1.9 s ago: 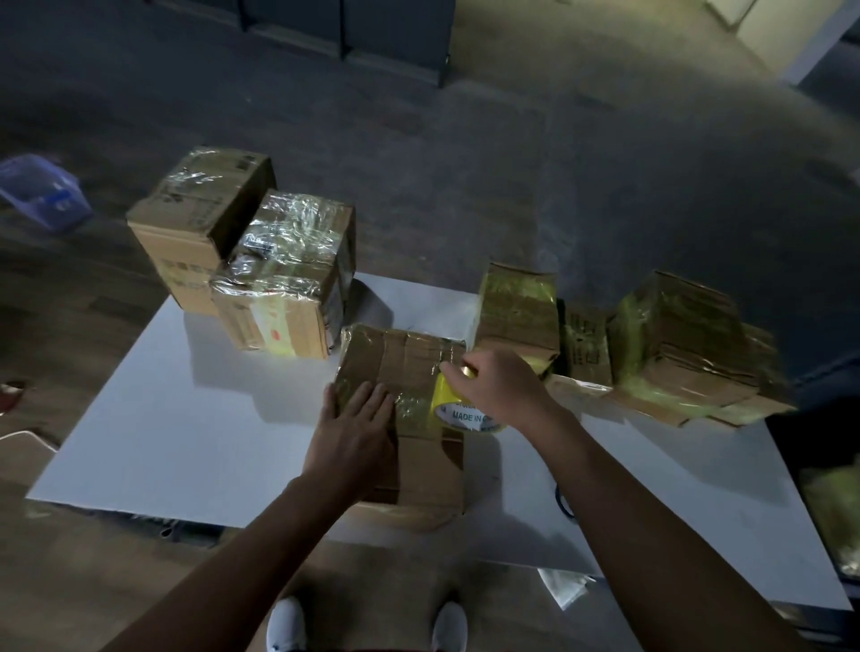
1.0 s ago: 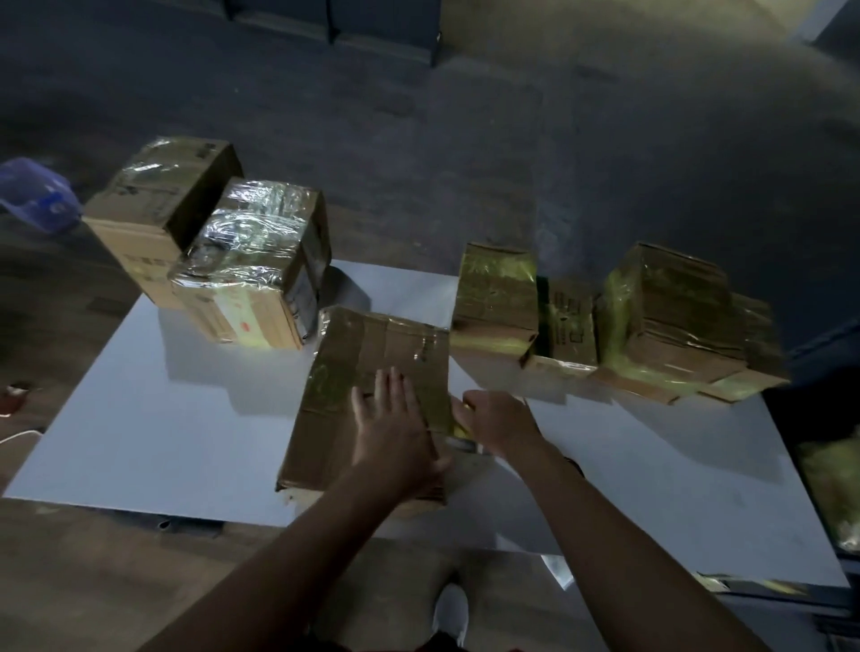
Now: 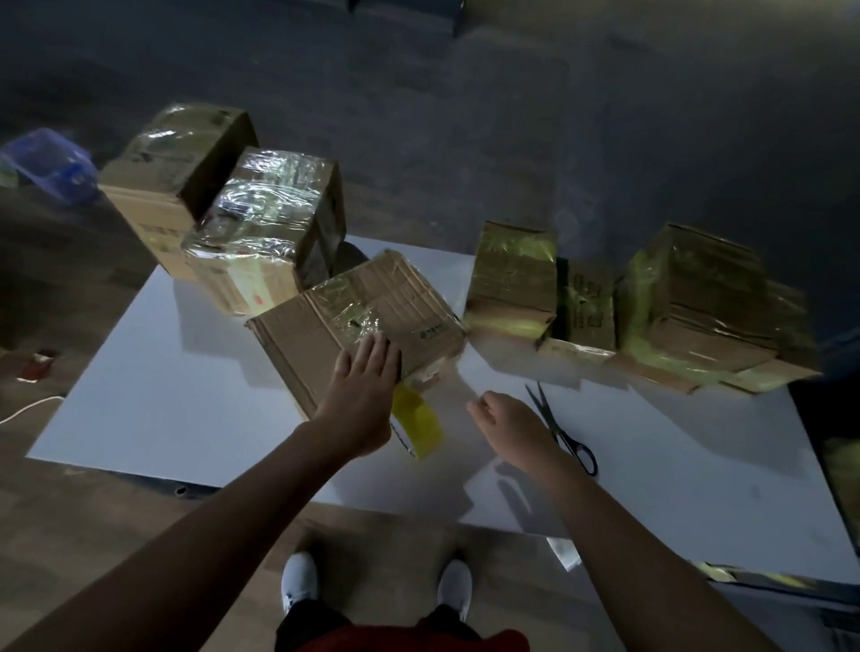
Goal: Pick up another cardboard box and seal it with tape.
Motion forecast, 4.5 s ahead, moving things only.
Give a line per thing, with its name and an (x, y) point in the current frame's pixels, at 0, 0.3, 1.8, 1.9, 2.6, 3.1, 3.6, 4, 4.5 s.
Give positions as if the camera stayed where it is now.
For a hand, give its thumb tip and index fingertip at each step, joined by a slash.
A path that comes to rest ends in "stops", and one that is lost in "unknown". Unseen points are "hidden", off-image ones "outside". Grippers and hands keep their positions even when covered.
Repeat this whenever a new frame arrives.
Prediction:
yellow tape roll: (414, 422) (414, 422) (449, 437) (447, 437) (391, 438) (378, 436) (378, 442) (376, 443) (374, 457)
black scissors: (562, 433) (562, 433) (489, 385) (472, 387) (444, 389) (458, 380) (425, 387) stops
left hand: (379, 402)/(396, 335) (464, 394)/(488, 354) (393, 409)/(385, 412) (404, 405)/(390, 405) (380, 418)/(354, 393) (378, 427)/(345, 397) (378, 431)/(334, 363) (379, 433)/(335, 363) (377, 443)/(333, 364)
right hand: (471, 401)/(488, 423) (512, 408)/(518, 421) (482, 410)/(479, 387) (471, 413)/(463, 384) (473, 390)/(448, 387) (470, 390)/(457, 378) (435, 394)/(428, 383) (426, 393)/(420, 383) (430, 392)/(423, 378)

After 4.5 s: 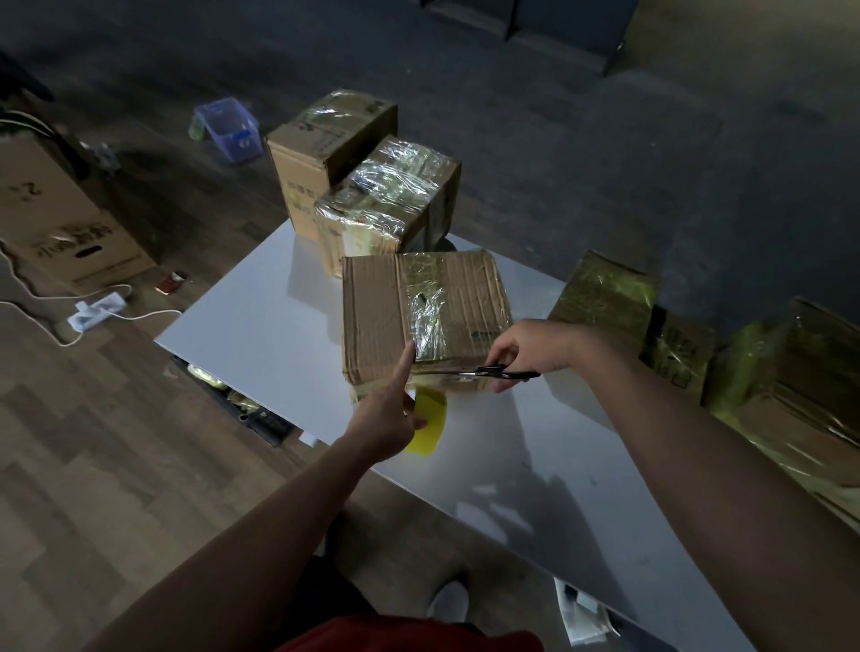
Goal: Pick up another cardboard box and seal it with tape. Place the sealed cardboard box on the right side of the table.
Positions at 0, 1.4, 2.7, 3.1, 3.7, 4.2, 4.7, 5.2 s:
plain brown cardboard box: (426, 320) (426, 320) (419, 318) (422, 323) (434, 356) stops
yellow tape roll: (425, 421) (550, 473) (526, 458) stops
black scissors: (484, 374) (575, 482) (566, 462) stops
left hand: (425, 422)/(408, 336) (529, 447)/(531, 452) (424, 299)/(422, 266) (418, 314)/(400, 249) (434, 329)/(395, 311) (429, 312)/(416, 336) (429, 318)/(421, 336) (442, 336)/(408, 303)
right hand: (488, 389)/(485, 375) (580, 498)/(594, 482) (472, 343)/(470, 374) (477, 338)/(476, 363) (439, 331)/(521, 328) (475, 340)/(495, 363) (481, 343)/(489, 379) (449, 336)/(511, 365)

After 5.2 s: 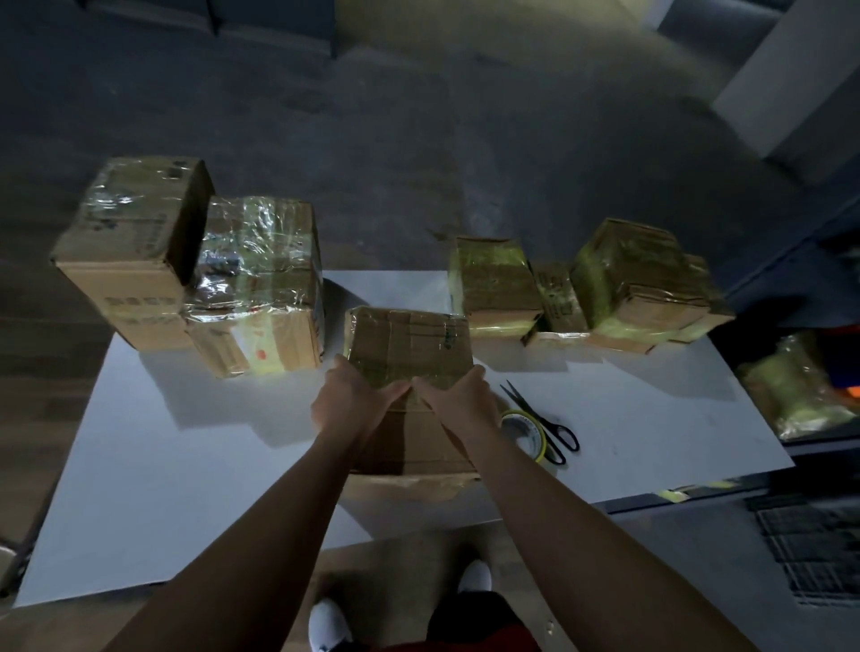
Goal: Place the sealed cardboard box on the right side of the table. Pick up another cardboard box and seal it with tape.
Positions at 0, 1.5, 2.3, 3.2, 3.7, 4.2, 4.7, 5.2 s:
plain brown cardboard box: (407, 397) (418, 278) stops
heavily taped printed cardboard box: (255, 284) (255, 284) (265, 281) (316, 403) (383, 449) (404, 431) (375, 427) (343, 420)
left hand: (408, 380)/(349, 365) (407, 327)/(392, 271) (223, 303)/(218, 295) (278, 388)/(258, 443) (357, 445)/(339, 486) (420, 429)/(337, 409) (365, 414)/(343, 431) (299, 391)/(288, 411)
right hand: (415, 377)/(471, 370) (443, 275)/(445, 255) (310, 296)/(290, 268) (368, 371)/(373, 380) (460, 428)/(449, 430) (439, 401)/(461, 425) (402, 389)/(440, 413) (338, 377)/(375, 355)

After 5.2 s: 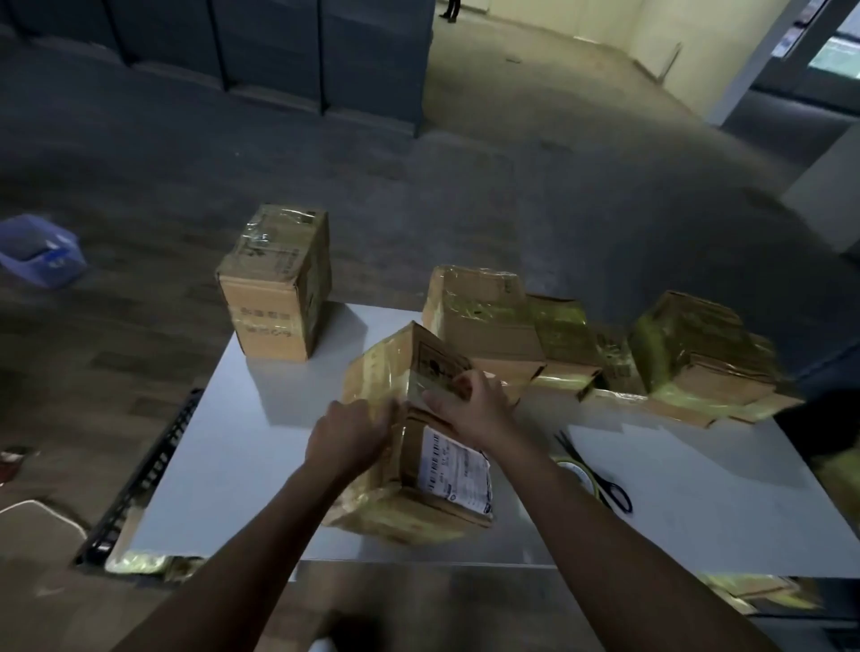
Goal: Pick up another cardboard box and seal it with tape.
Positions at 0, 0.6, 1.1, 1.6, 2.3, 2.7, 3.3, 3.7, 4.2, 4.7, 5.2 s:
heavily taped printed cardboard box: (414, 437) (417, 441) (425, 436) (463, 441) (423, 437) (435, 441) (462, 437) (432, 435) (449, 443) (460, 445) (452, 440)
left hand: (390, 399)/(375, 417) (382, 425)/(379, 444) (386, 412)/(375, 429) (450, 419)/(442, 424) (410, 410)/(389, 397) (403, 419)/(408, 414) (418, 424)/(418, 439) (401, 390)/(395, 432) (420, 430)/(420, 440) (459, 448)/(461, 414) (484, 449)/(478, 421)
right hand: (423, 393)/(451, 381) (440, 414)/(458, 397) (456, 411)/(460, 408) (496, 394)/(513, 412) (424, 418)/(449, 369) (454, 413)/(475, 416) (481, 389)/(497, 402) (454, 426)/(490, 395) (466, 435)/(501, 385) (475, 430)/(503, 387) (502, 427)/(514, 392)

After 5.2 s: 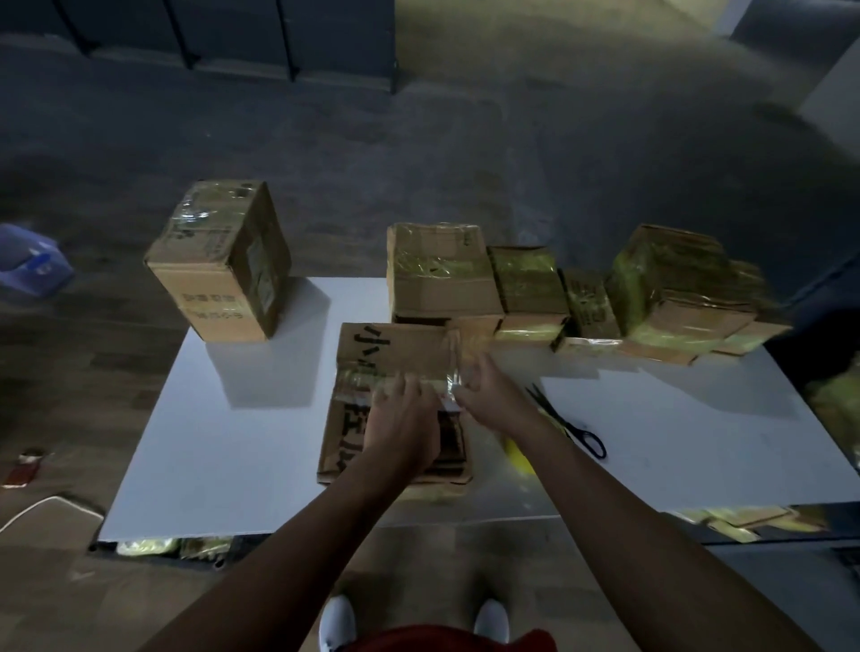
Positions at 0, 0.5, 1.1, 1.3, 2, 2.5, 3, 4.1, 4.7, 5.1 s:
yellow tape roll: (521, 452) (571, 443) (556, 438) (551, 417) (483, 355) (411, 352) (391, 339) (341, 370) (349, 375) (351, 371)
left hand: (430, 412)/(426, 384) (549, 419)/(545, 405) (533, 407)/(528, 407) (500, 376)/(506, 369) (466, 352)/(462, 326) (403, 333)/(405, 324) (374, 330)/(374, 348) (334, 382)/(330, 392) (346, 381)/(352, 404) (350, 365)/(338, 381)
right hand: (450, 387)/(465, 351) (559, 427)/(562, 439) (557, 432)/(558, 424) (551, 406)/(547, 405) (497, 342)/(491, 328) (450, 352)/(447, 333) (426, 325)/(423, 340) (353, 342)/(386, 355) (360, 344)/(392, 366) (366, 346)/(392, 366)

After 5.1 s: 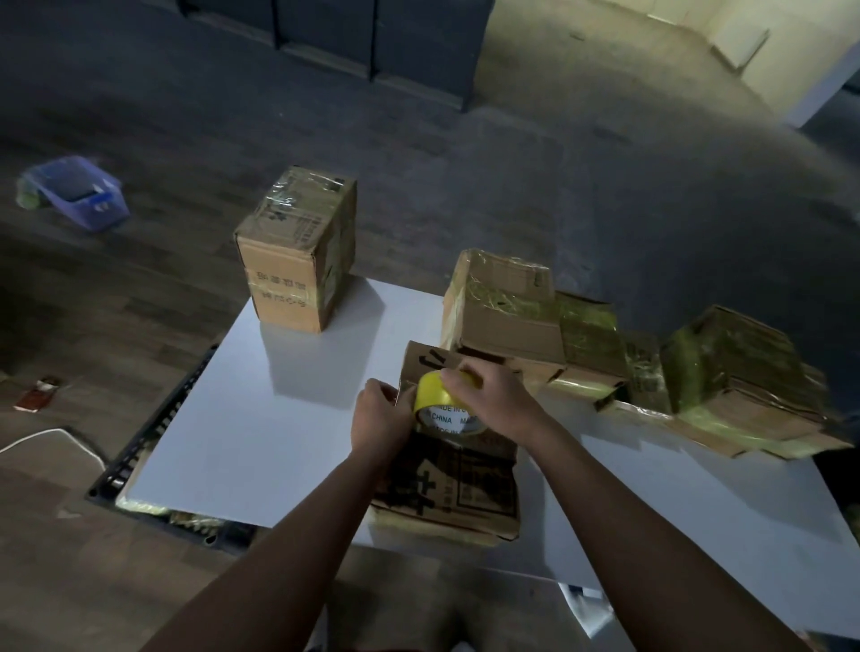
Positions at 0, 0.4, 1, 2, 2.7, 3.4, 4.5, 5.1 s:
heavily taped printed cardboard box: (450, 450) (447, 447) (458, 451) (454, 446) (446, 436) (425, 415) (450, 432) (459, 436)
yellow tape roll: (447, 403) (495, 418) (514, 417) (565, 447) (530, 451) (467, 375) (488, 392) (535, 399)
left hand: (412, 383)/(395, 395) (412, 385)/(393, 382) (474, 455)/(447, 393) (498, 453)/(468, 398) (496, 456)/(477, 401) (429, 407)/(414, 345) (438, 418)/(415, 366) (460, 432)/(439, 372)
right hand: (442, 372)/(461, 397) (480, 378)/(517, 401) (506, 379)/(532, 410) (548, 409)/(580, 436) (527, 411)/(524, 429) (473, 339)/(485, 368) (473, 348)/(499, 380) (520, 361)/(548, 390)

